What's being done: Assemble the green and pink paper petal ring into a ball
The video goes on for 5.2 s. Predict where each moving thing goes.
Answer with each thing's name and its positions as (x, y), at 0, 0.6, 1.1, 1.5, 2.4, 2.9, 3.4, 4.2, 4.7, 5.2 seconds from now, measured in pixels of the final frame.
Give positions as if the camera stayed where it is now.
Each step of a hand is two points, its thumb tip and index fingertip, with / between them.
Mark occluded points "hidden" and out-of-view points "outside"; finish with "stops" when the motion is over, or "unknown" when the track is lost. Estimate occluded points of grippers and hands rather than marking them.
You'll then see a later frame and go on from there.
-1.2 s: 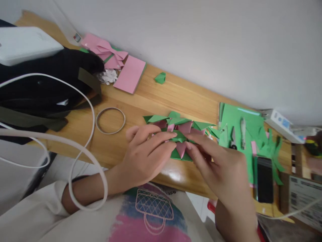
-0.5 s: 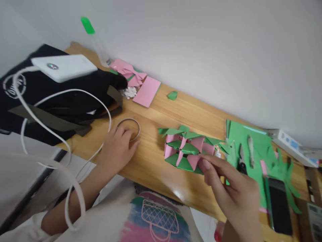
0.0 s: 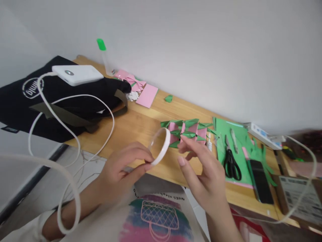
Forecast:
thin white tape roll: (159, 147) (168, 191) (179, 190) (180, 185) (178, 179) (184, 193) (180, 200) (181, 168) (211, 130) (211, 130)
black-handled scissors: (230, 159) (230, 159) (230, 159) (230, 159) (230, 159) (230, 159) (228, 156) (254, 178) (236, 166) (246, 162)
left hand: (149, 161)/(153, 163) (164, 193)/(177, 188) (168, 191)/(183, 176) (169, 188)/(185, 175) (169, 184)/(188, 174) (180, 204)/(186, 171) (176, 212)/(179, 171) (175, 181)/(181, 138) (196, 154)/(206, 119) (198, 150)/(208, 125)
right hand: (181, 157)/(181, 140) (184, 181)/(184, 179) (189, 180)/(185, 167) (190, 181)/(187, 181) (185, 176)/(186, 176) (223, 161)/(224, 155) (229, 167)/(235, 170) (282, 226)/(242, 190) (255, 184)/(254, 188) unknown

